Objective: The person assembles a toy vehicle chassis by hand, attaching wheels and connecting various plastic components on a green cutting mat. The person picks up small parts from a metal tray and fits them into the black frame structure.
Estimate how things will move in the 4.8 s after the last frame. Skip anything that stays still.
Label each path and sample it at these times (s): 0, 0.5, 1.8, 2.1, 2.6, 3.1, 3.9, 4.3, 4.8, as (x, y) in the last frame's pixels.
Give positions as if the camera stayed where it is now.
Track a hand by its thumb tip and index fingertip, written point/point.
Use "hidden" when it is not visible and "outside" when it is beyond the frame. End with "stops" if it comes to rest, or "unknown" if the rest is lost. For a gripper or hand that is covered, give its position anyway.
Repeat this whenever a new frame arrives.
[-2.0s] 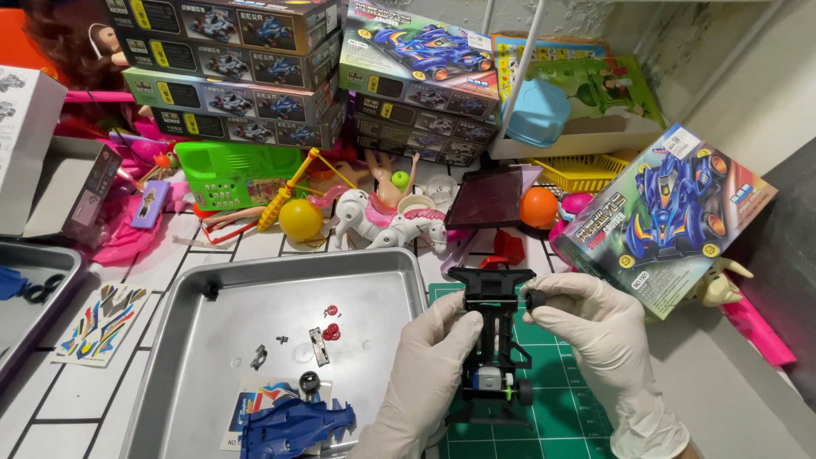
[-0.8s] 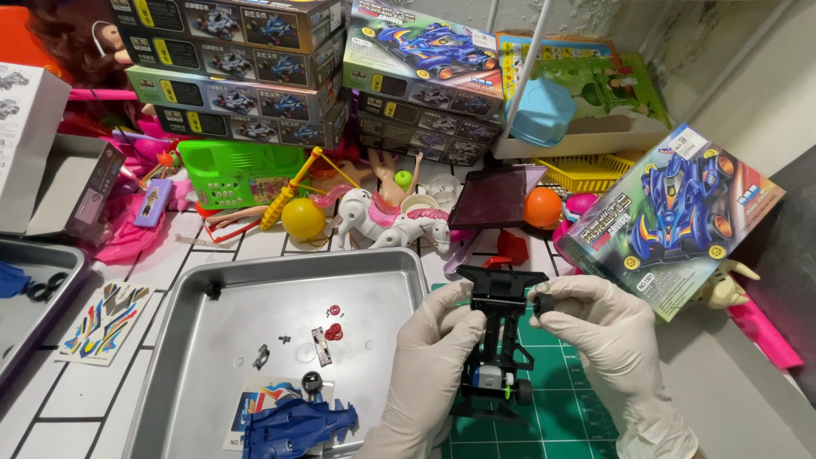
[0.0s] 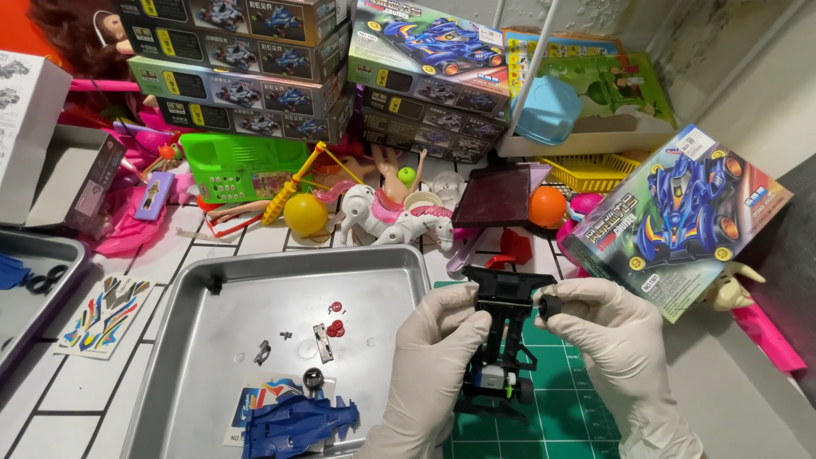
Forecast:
black toy car chassis: (500, 339) (501, 338) (505, 341) (499, 342) (493, 336) (497, 336) (499, 335) (522, 320) (522, 312)
small black wheel: (548, 306) (545, 307) (545, 306) (540, 303) (530, 298) (537, 297) hidden hidden hidden
left hand: (486, 315)/(479, 291) (489, 316)/(485, 294) (491, 319)/(486, 296) (486, 313)/(482, 293) (481, 307)/(470, 290) (482, 309)/(471, 294) (492, 315)/(482, 305) (377, 285)/(378, 269) (212, 279)/(220, 283)
right hand: (551, 322)/(556, 292) (545, 330)/(555, 292) (547, 324)/(558, 292) (542, 312)/(541, 290) (540, 310)/(529, 283) (545, 303)/(533, 283) (518, 301)/(521, 283) (542, 287)/(548, 270) (540, 280)/(544, 263)

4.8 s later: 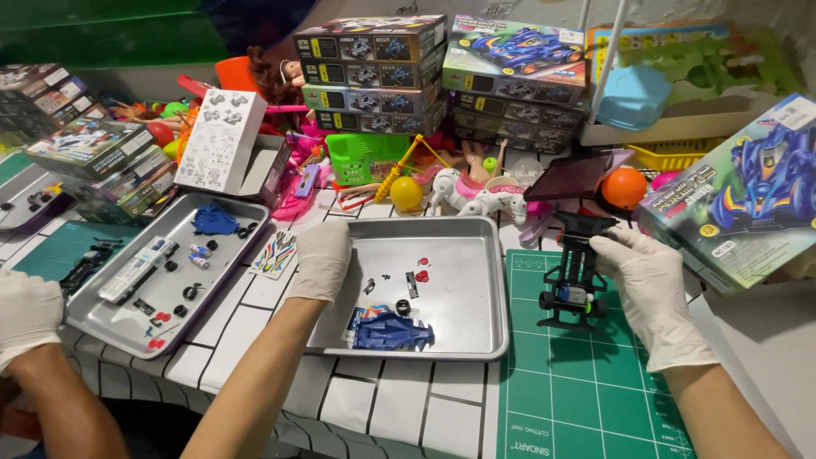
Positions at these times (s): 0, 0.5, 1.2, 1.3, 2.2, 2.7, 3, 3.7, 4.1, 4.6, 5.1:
black toy car chassis: (575, 270) (573, 273) (581, 277) (582, 278) (580, 291) (580, 291) (579, 291) (578, 290) (575, 292) (571, 291) (570, 285)
small black wheel: hidden hidden hidden hidden (621, 265) (621, 264) (620, 263) (616, 261) (612, 258) (608, 260) (604, 255)
small black wheel: hidden hidden (536, 241) (538, 246) (539, 254) (538, 257) (536, 255) (536, 262) (535, 266) stops
left hand: (337, 237)/(341, 242) (342, 237)/(341, 231) (564, 260)/(552, 230) (551, 264)/(548, 237) (537, 259)/(540, 246) (536, 265)/(538, 247) (538, 265)/(538, 246) (534, 270)/(536, 254) (531, 267)/(533, 256) (531, 269)/(533, 257) (534, 270)/(532, 263)
right hand: (592, 241)/(599, 228) (587, 244)/(595, 232) (597, 243)/(606, 228) (599, 249)/(608, 232) (599, 275)/(623, 248) (598, 275)/(621, 248) (599, 274)/(621, 247) (593, 273)/(614, 244) (591, 269)/(606, 245) (588, 270)/(605, 245) (587, 266)/(599, 241)

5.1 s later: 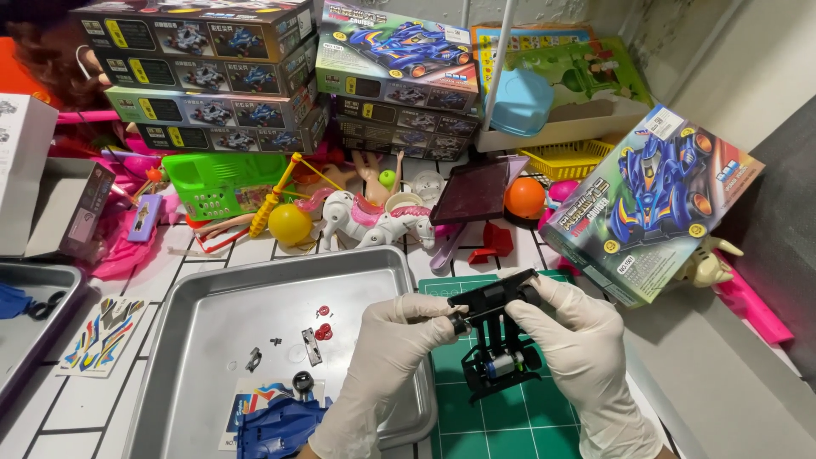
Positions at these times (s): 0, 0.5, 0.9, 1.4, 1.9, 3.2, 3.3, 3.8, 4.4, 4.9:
black toy car chassis: (498, 334) (497, 337) (493, 337) (484, 337) (487, 340) (479, 332) (476, 331) (475, 338) (481, 332) (473, 330)
small black wheel: (529, 295) (525, 296) (521, 296) (518, 294) (518, 297) (514, 289) (510, 291) (503, 296) (511, 287) (508, 301)
small black wheel: (459, 324) (457, 325) (455, 323) (448, 311) (448, 313) (444, 295) (440, 295) (441, 304) (450, 298) (449, 297)
left hand: (459, 322)/(455, 311) (457, 326)/(448, 313) (453, 328)/(452, 307) (444, 306)/(452, 298) (444, 309)/(449, 304) (454, 302)/(447, 283) (450, 304)/(441, 283) (452, 314)/(441, 292) (441, 298)/(445, 282) (443, 299)/(441, 283)
right hand: (514, 309)/(522, 278) (511, 309)/(516, 277) (509, 310)/(514, 279) (523, 306)/(513, 278) (517, 310)/(516, 282) (513, 299)/(509, 276) (508, 302)/(506, 278) (501, 303)/(500, 284) (515, 293)/(505, 279) (516, 288)/(496, 294)

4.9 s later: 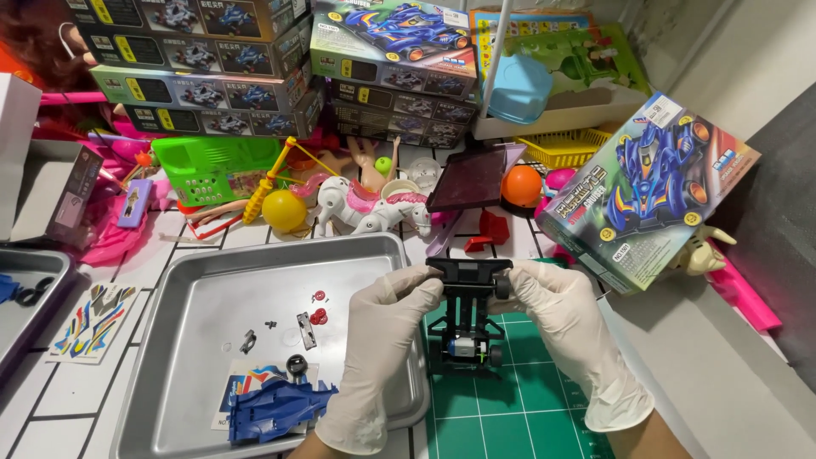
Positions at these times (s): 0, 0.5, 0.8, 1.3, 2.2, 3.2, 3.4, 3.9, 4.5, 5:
left hand: (438, 284)/(435, 270) (435, 280)/(434, 268) (449, 293)/(442, 267) (470, 304)/(476, 295) (470, 304)/(440, 333) (466, 300)/(438, 327) (467, 300)/(445, 322) (433, 277)/(444, 271) (436, 284)/(450, 281) (466, 301)/(467, 283)
right hand: (510, 274)/(490, 280) (497, 299)/(500, 264) (497, 300)/(496, 265) (500, 303)/(499, 269) (525, 276)/(514, 237) (512, 282)/(497, 244) (493, 295)/(491, 276) (493, 292)/(491, 271) (493, 290)/(487, 277) (501, 278)/(495, 269)

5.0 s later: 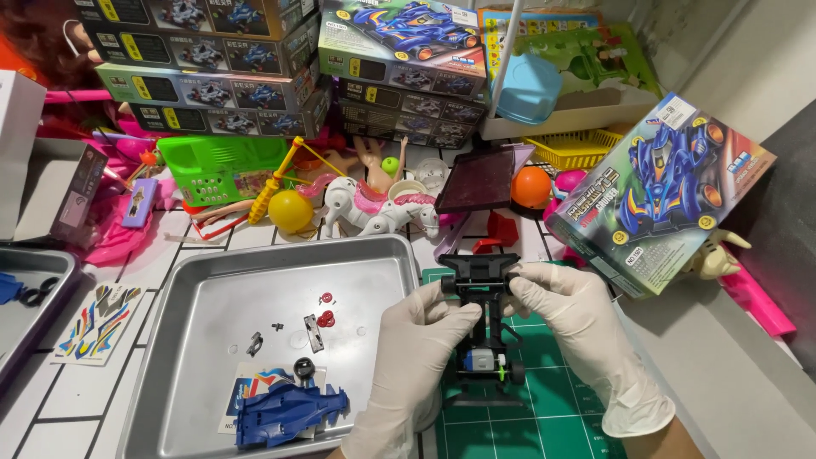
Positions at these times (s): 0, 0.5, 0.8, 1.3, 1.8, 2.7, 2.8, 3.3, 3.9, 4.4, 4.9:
black toy car chassis: (481, 328) (481, 327) (481, 327) (490, 318) (392, 269) (170, 252) (172, 251) (175, 249) (170, 249) (174, 248) (200, 254)
small black wheel: (511, 280) (512, 281) (514, 282) (524, 274) (424, 214) (180, 197) (181, 195) (184, 194) (179, 196) (183, 194) (217, 200)
small black wheel: (447, 284) (447, 282) (447, 282) (457, 274) (351, 223) (105, 227) (106, 225) (110, 224) (104, 225) (108, 224) (142, 223)
tiny metal clip: (277, 325) (277, 325) (277, 325) (277, 325) (277, 325) hidden hidden hidden hidden hidden (335, 317)
left hand: (478, 307)/(479, 289) (478, 303)/(478, 290) (479, 303)/(477, 289) (504, 333)/(503, 317) (397, 273)/(405, 258) (180, 249)/(183, 230) (181, 248)/(183, 228) (183, 247)/(187, 229) (177, 247)/(177, 229) (181, 246)/(181, 229) (208, 243)/(213, 226)
right hand: (513, 283)/(506, 273) (511, 285)/(504, 272) (502, 298)/(506, 270) (509, 289)/(515, 266) (517, 280)/(512, 237) (276, 327)/(288, 311) (277, 325)/(285, 313) (282, 309)/(280, 294) (230, 339)/(225, 334) (262, 342)/(261, 331) (351, 313)/(340, 309)

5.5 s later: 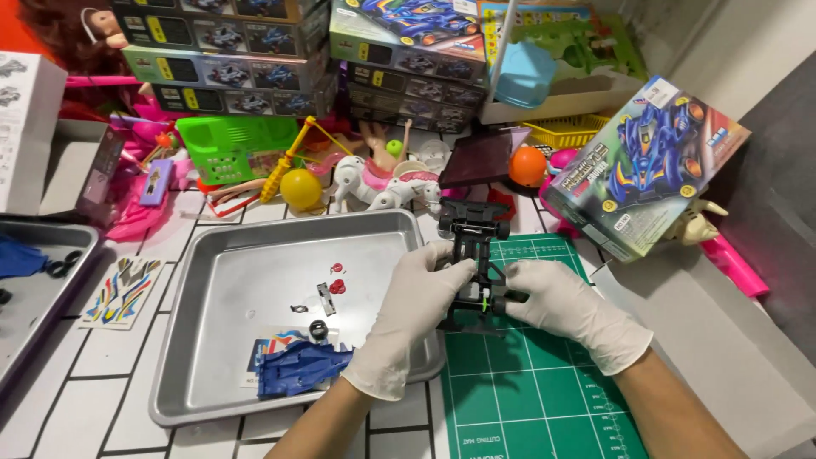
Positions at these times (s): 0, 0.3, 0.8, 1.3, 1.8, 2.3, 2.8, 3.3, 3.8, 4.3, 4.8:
black toy car chassis: (472, 264) (474, 274) (479, 281) (493, 289) (503, 300) (500, 300) (499, 298) (497, 295) (503, 301) stops
small black wheel: (502, 229) (500, 239) (507, 246) (518, 249) (523, 256) (529, 263) (524, 258) (519, 253) hidden hidden hidden
small black wheel: (445, 226) (447, 236) (451, 243) (461, 256) (475, 261) (472, 262) (467, 263) (463, 262) (477, 265) stops
tiny metal clip: (405, 275) (442, 272) (501, 267) (540, 227) (526, 231) hidden hidden hidden (502, 237) (504, 233) hidden
left hand: (471, 263)/(483, 261) (472, 273)/(480, 264) (478, 279)/(485, 271) (499, 292)/(495, 285) (506, 299)/(510, 288) (502, 287)/(496, 289) (514, 300)/(511, 279) (515, 290)/(507, 279) (503, 303)/(515, 281) stops
right hand: (498, 302)/(503, 295) (505, 303)/(499, 288) (503, 286)/(501, 280) (545, 260)/(540, 248) (531, 270)/(528, 259) (535, 277)/(524, 274) (510, 288)/(507, 269) (514, 301)/(499, 285) (519, 262)/(515, 261) (513, 258)/(509, 255) (513, 256)/(501, 258)

